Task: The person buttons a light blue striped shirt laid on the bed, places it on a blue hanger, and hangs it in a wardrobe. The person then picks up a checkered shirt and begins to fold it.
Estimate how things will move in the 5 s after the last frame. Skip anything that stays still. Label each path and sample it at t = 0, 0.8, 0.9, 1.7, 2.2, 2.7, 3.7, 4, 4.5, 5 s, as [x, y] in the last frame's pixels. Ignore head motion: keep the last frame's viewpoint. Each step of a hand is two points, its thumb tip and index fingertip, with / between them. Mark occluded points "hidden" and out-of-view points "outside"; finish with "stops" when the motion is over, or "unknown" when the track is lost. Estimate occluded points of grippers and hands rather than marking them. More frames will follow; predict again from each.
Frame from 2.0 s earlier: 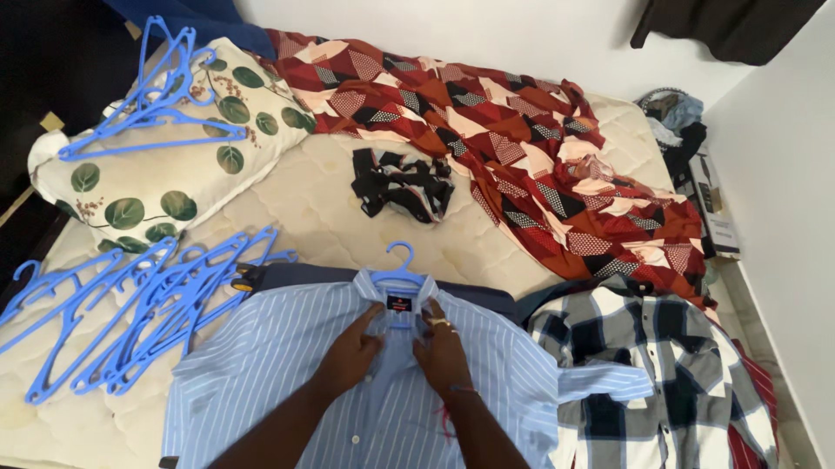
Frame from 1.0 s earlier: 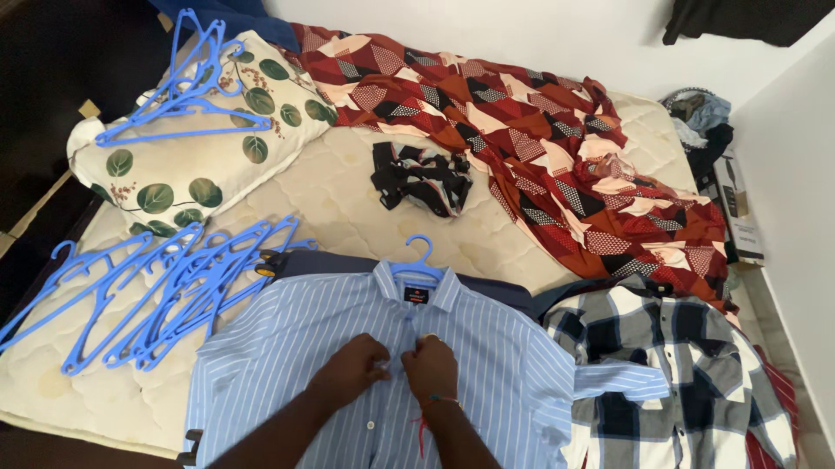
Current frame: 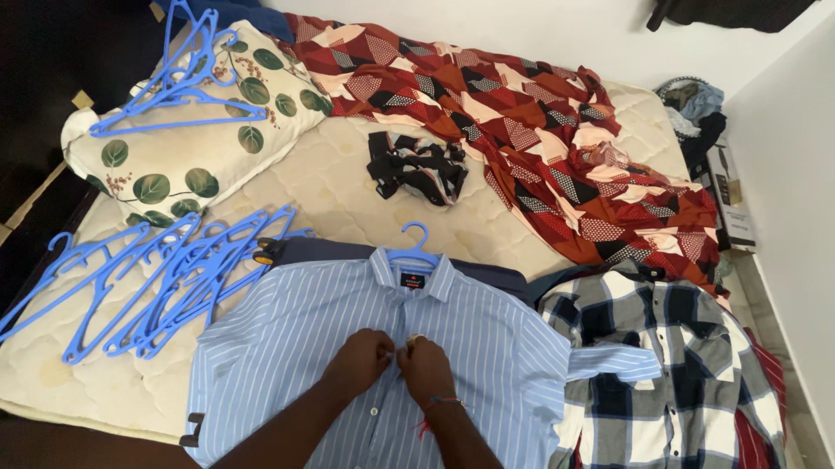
left hand: [388, 357]/[389, 350] [385, 355]/[386, 348] [385, 355]/[387, 349] [387, 345]/[385, 359] [385, 351]/[387, 355] [380, 359]/[376, 357] [381, 363]/[377, 346] [383, 364]/[378, 351] [378, 360]/[378, 339] [345, 315]/[352, 283]
right hand: [401, 350]/[410, 356] [393, 353]/[396, 355] [394, 354]/[397, 356] [393, 359]/[396, 363] [391, 361]/[395, 358] [387, 364]/[392, 361] [397, 358]/[394, 364] [394, 356]/[390, 362] [416, 339]/[408, 343] [448, 327]/[454, 285]

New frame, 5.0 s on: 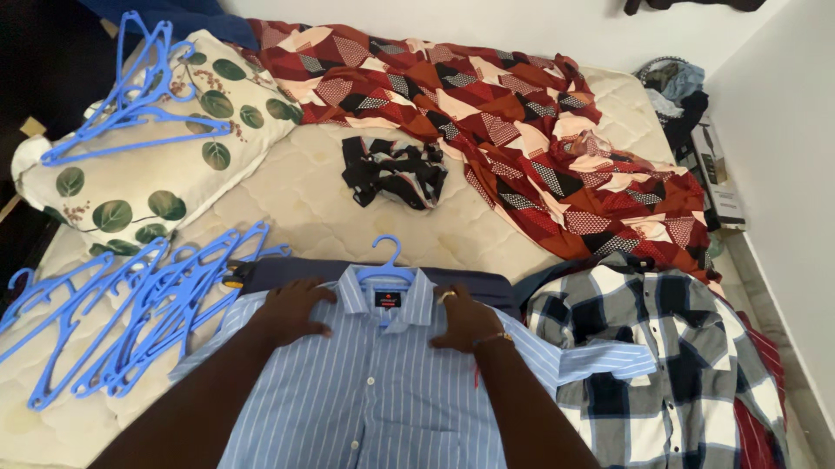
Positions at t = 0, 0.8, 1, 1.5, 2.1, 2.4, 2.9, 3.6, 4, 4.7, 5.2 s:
light blue striped shirt: [370, 425] [377, 379] [375, 367] [377, 368] [378, 373] [372, 381] [373, 382] [371, 387] [370, 388] [374, 389] [372, 400]
blue plastic hanger: [386, 268] [394, 230] [392, 255] stops
left hand: [327, 335]/[333, 300] [345, 298]/[343, 267] [366, 325]/[368, 313] [368, 382]/[372, 370] [379, 372]/[380, 365] [375, 384]/[381, 382] [374, 381]/[376, 379] [373, 377]/[377, 386] [372, 380]/[371, 383] [372, 387]/[373, 384] [360, 421]/[368, 401]
right hand: [435, 340]/[439, 295] [449, 285]/[448, 257] [441, 285]/[443, 263] [390, 370]/[397, 366] [392, 372]/[397, 370] [387, 384]/[392, 375] [382, 387]/[386, 379] [382, 392]/[385, 384] [376, 394]/[382, 393] [388, 390]/[389, 390] [366, 437]/[392, 411]

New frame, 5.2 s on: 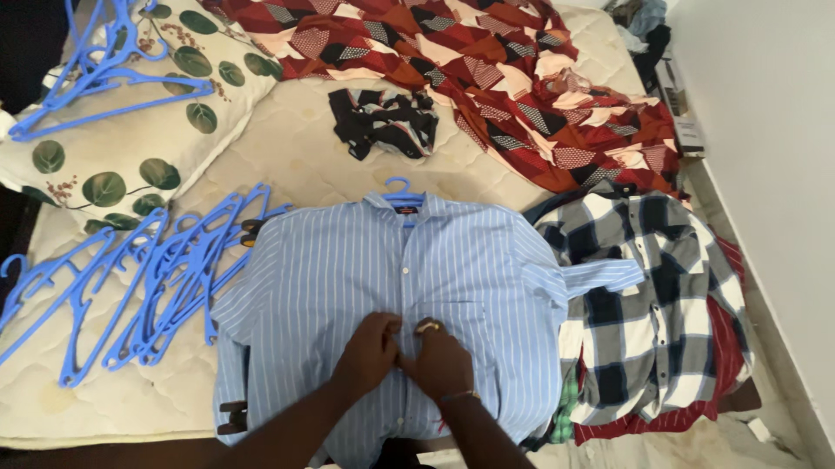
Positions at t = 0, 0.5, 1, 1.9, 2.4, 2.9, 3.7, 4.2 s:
left hand: [393, 340]/[397, 323] [405, 373]/[400, 362] [394, 366]/[391, 360] [393, 358]/[393, 357] [392, 357]/[393, 363] [391, 360]/[374, 345] [398, 421]/[396, 398] [392, 420]/[394, 406]
right hand: [399, 352]/[419, 330] [417, 364]/[426, 360] [401, 358]/[406, 355] [406, 360]/[402, 362] [403, 367]/[404, 362] [406, 363]/[403, 362] [415, 395]/[413, 364] [422, 414]/[422, 407]

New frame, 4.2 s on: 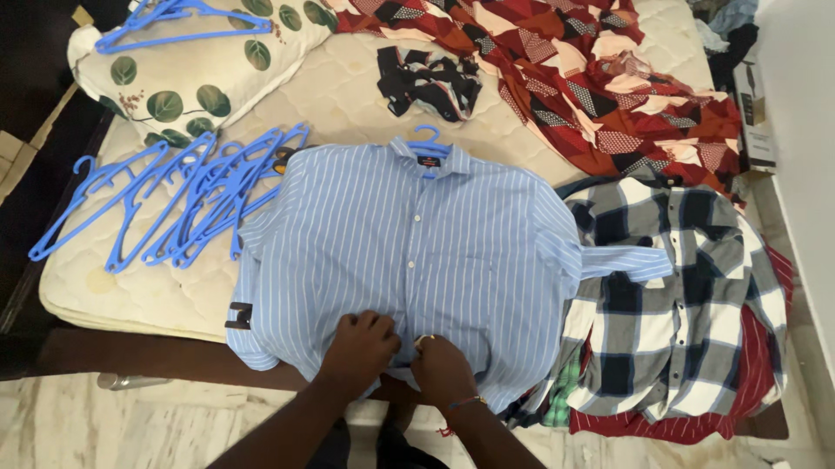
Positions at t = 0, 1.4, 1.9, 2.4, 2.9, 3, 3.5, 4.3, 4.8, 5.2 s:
left hand: [389, 355]/[393, 344] [403, 354]/[401, 351] [400, 350]/[402, 347] [401, 347]/[404, 350] [398, 346]/[399, 352] [398, 348]/[397, 353] [403, 352]/[401, 345] [396, 348]/[392, 338] [397, 352]/[393, 349] [394, 315]/[403, 294]
right hand: [418, 357]/[420, 352] [410, 353]/[417, 351] [409, 360]/[414, 350] [408, 359]/[414, 356] [403, 354]/[407, 355] [403, 352]/[404, 352] [406, 359]/[412, 354] [410, 353]/[407, 354] [414, 352]/[408, 353] [415, 315]/[416, 311]

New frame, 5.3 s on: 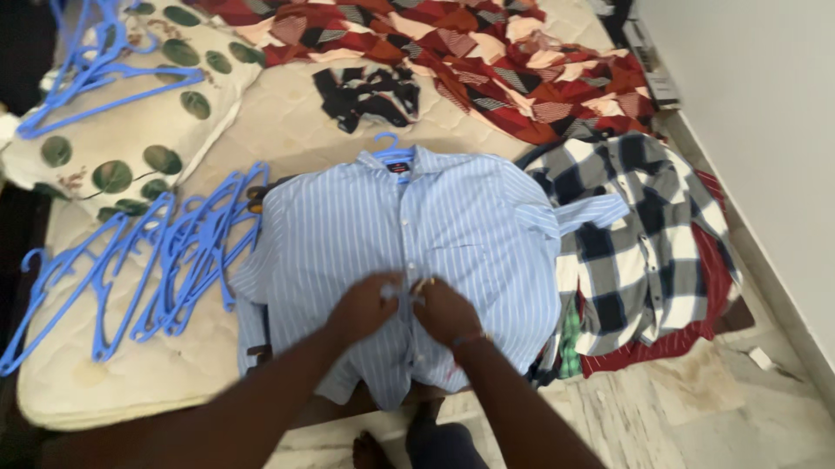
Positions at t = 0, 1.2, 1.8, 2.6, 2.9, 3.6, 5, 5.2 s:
left hand: [399, 298]/[401, 275] [392, 217]/[367, 187] [384, 218]/[356, 195] [370, 344]/[356, 289] [327, 334]/[330, 321] [393, 330]/[395, 330] [405, 349]/[400, 324] [399, 341]/[403, 324]
right hand: [415, 304]/[414, 292] [425, 207]/[427, 183] [426, 202]/[430, 178] [424, 341]/[416, 308] [429, 330]/[417, 317] [403, 332]/[417, 328] [411, 320]/[417, 323] [415, 324]/[421, 323]

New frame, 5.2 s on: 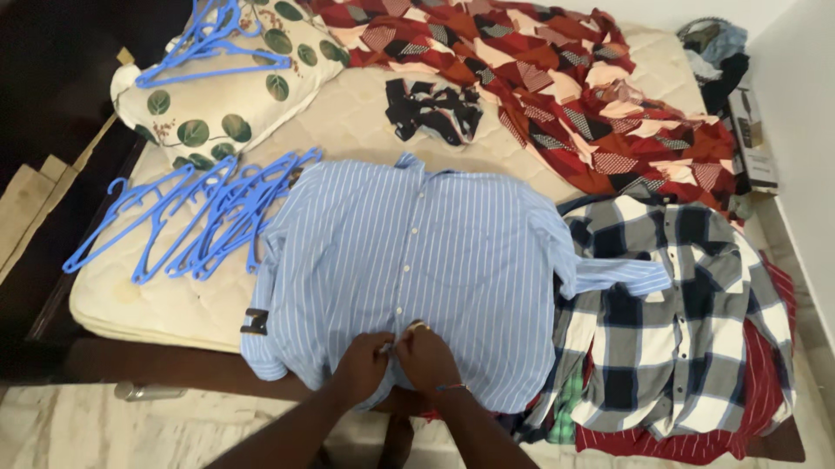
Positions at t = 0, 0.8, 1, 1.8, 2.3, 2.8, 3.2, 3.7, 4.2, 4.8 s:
light blue striped shirt: [406, 272] [400, 272] [399, 276] [398, 278] [400, 271] [400, 273] [394, 272] [399, 275] [410, 259] [418, 255]
left hand: [382, 353]/[391, 337] [384, 362]/[382, 345] [385, 364]/[385, 351] [381, 365]/[384, 353] [382, 344]/[382, 344] [387, 338]/[388, 330] [377, 310]/[375, 303] [364, 242]/[355, 206] [387, 217]/[372, 190] [394, 246]/[407, 236]
right hand: [399, 340]/[407, 341] [406, 354]/[412, 352] [400, 361]/[408, 362] [395, 365]/[393, 365] [391, 352]/[393, 351] [402, 339]/[401, 339] [409, 317]/[409, 324] [443, 249]/[455, 222] [445, 216]/[461, 201] [451, 226]/[455, 211]

